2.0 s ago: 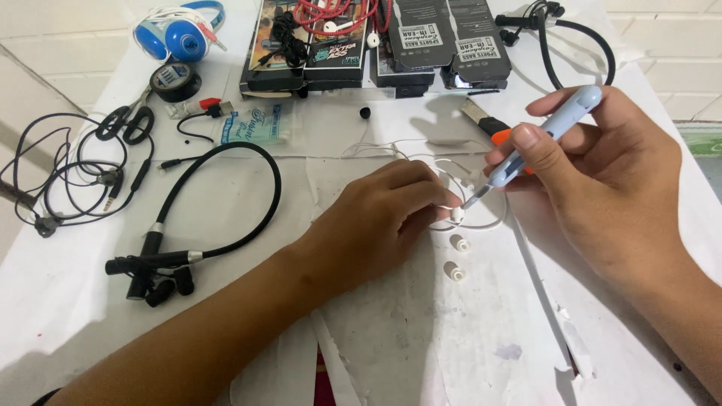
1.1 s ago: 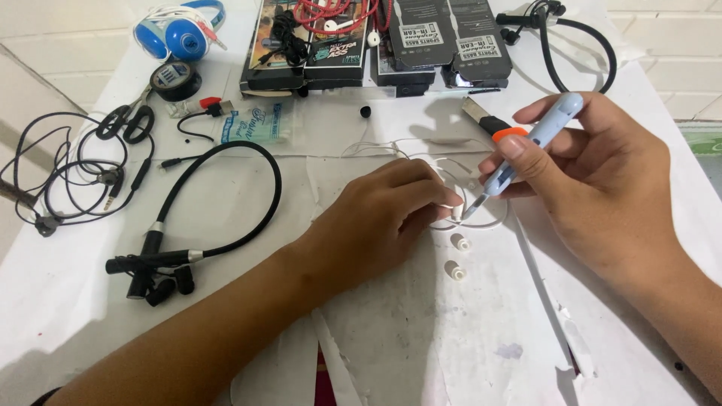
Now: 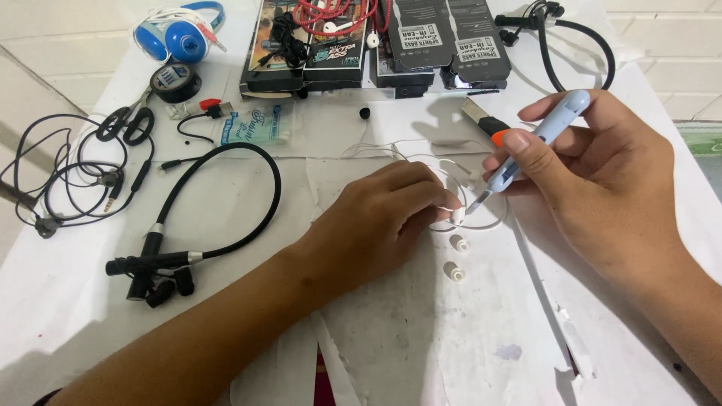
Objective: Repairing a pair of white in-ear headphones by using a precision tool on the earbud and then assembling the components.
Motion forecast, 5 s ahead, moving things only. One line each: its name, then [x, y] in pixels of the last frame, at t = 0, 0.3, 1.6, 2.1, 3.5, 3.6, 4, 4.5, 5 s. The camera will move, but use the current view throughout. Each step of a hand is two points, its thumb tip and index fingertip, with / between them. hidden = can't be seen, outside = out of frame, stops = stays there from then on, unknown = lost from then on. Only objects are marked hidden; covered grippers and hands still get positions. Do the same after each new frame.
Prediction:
left hand: [440, 208]/[454, 206] [443, 209]/[453, 209] [433, 206]/[450, 199] [425, 208]/[444, 175] [426, 211]/[440, 193] [425, 207]/[441, 192] [430, 205]/[440, 190] [450, 213]/[442, 193] [444, 201]/[449, 189]
right hand: [511, 136]/[526, 126] [508, 141]/[519, 125] [514, 139]/[535, 126] [504, 150]/[525, 137] [514, 133]/[531, 128] [516, 134]/[532, 127] [525, 133]/[530, 122] [517, 143]/[516, 134] [542, 124]/[542, 111]

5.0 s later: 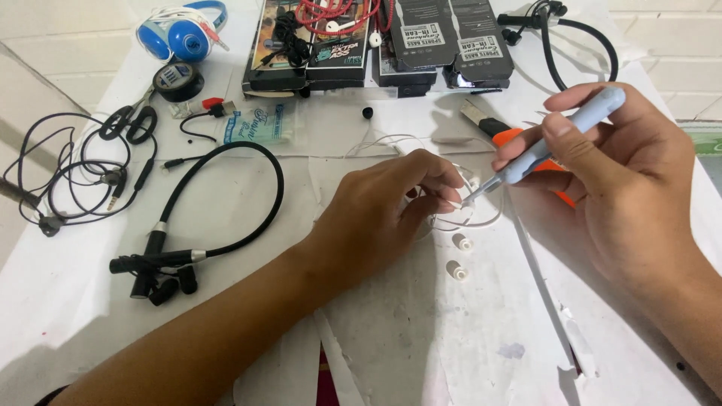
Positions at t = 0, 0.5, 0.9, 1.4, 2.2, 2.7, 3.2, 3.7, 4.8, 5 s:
light blue precision knife: [549, 142] [537, 149] [535, 150] [528, 167] [528, 153] [529, 149] [560, 129] [543, 138] [547, 138] [549, 136]
left hand: [447, 200]/[452, 188] [439, 200]/[455, 194] [445, 204]/[445, 191] [447, 204]/[448, 184] [447, 204]/[448, 186] [443, 201]/[449, 197] [437, 200]/[448, 197] [436, 199]/[449, 198] [438, 205]/[454, 208] [437, 205]/[455, 207]
right hand: [546, 122]/[546, 110] [534, 133]/[529, 122] [522, 136]/[521, 135] [492, 182]/[508, 163] [506, 151]/[504, 148] [509, 143]/[497, 136] [541, 120]/[538, 111] [523, 127]/[519, 127] [530, 120]/[528, 136] [532, 118]/[525, 132]

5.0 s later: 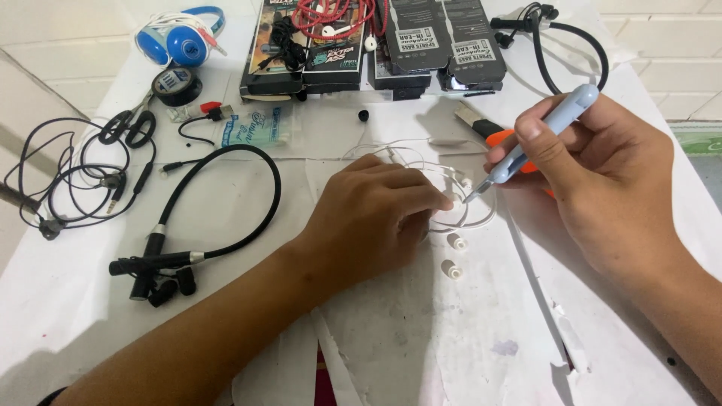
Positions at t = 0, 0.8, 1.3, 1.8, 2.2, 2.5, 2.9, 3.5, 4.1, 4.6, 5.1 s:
left hand: [431, 205]/[449, 208] [453, 210]/[449, 195] [450, 211]/[452, 194] [451, 216]/[445, 198] [452, 217]/[448, 198] [453, 219]/[446, 201] [450, 218]/[449, 197] [452, 220]/[447, 200] [451, 216]/[450, 196] [450, 213]/[451, 195] [444, 203]/[457, 184]
right hand: [521, 120]/[515, 133] [517, 126]/[514, 134] [513, 129]/[509, 135] [504, 137]/[505, 143] [513, 131]/[517, 143] [505, 136]/[513, 141] [512, 130]/[522, 147] [513, 132]/[515, 144] [506, 137]/[509, 142] [511, 136]/[510, 140] [518, 128]/[538, 156]

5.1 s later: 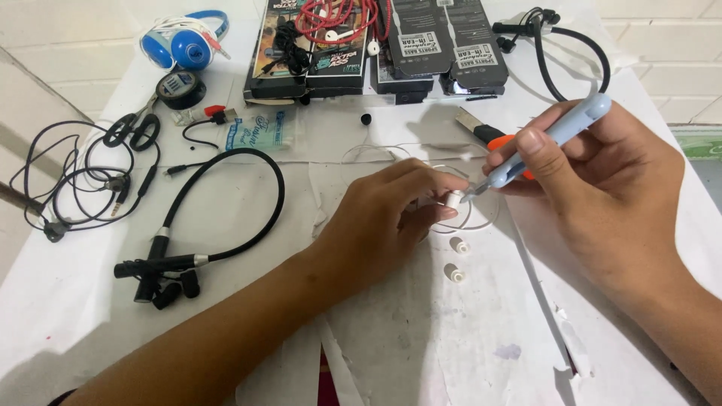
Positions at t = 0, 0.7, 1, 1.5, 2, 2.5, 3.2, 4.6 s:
light blue precision knife: [543, 144] [540, 148] [545, 145] [550, 140] [545, 143] [530, 150] [553, 138] [528, 155]
left hand: [447, 207]/[460, 189] [446, 207]/[453, 188] [448, 218]/[450, 201] [450, 212]/[468, 199] [426, 200]/[454, 196] [426, 206]/[454, 163] [433, 192]/[437, 182] [433, 201]/[434, 197]
right hand: [521, 133]/[541, 161] [520, 139]/[521, 147] [523, 136]/[528, 143] [531, 127]/[530, 133] [528, 130]/[553, 169] [510, 142]/[511, 148] [536, 124]/[532, 135] [509, 147]/[507, 148]

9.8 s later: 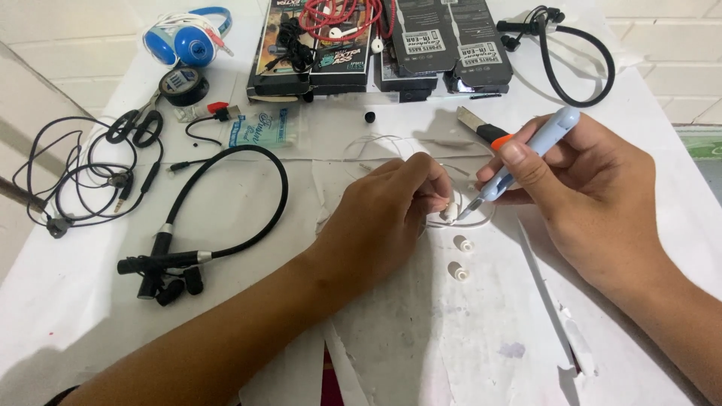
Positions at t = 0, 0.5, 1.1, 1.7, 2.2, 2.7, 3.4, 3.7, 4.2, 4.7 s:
light blue precision knife: [525, 158] [539, 147] [546, 142] [543, 145] [539, 147] [544, 145] [551, 141] [542, 146] [535, 150] [533, 151]
left hand: [431, 199]/[437, 198] [427, 196]/[439, 186] [428, 200]/[444, 182] [432, 194]/[444, 180] [434, 196]/[442, 183] [431, 196]/[440, 190] [435, 197]/[440, 190] [429, 200]/[442, 191] [429, 200]/[443, 189] [431, 198]/[440, 180]
right hand: [506, 150]/[501, 150] [518, 135]/[521, 149] [529, 129]/[529, 142] [525, 133]/[529, 152] [520, 137]/[519, 145] [525, 132]/[524, 143] [534, 131]/[539, 141] [524, 134]/[525, 144] [517, 139]/[514, 147] [514, 142]/[508, 146]

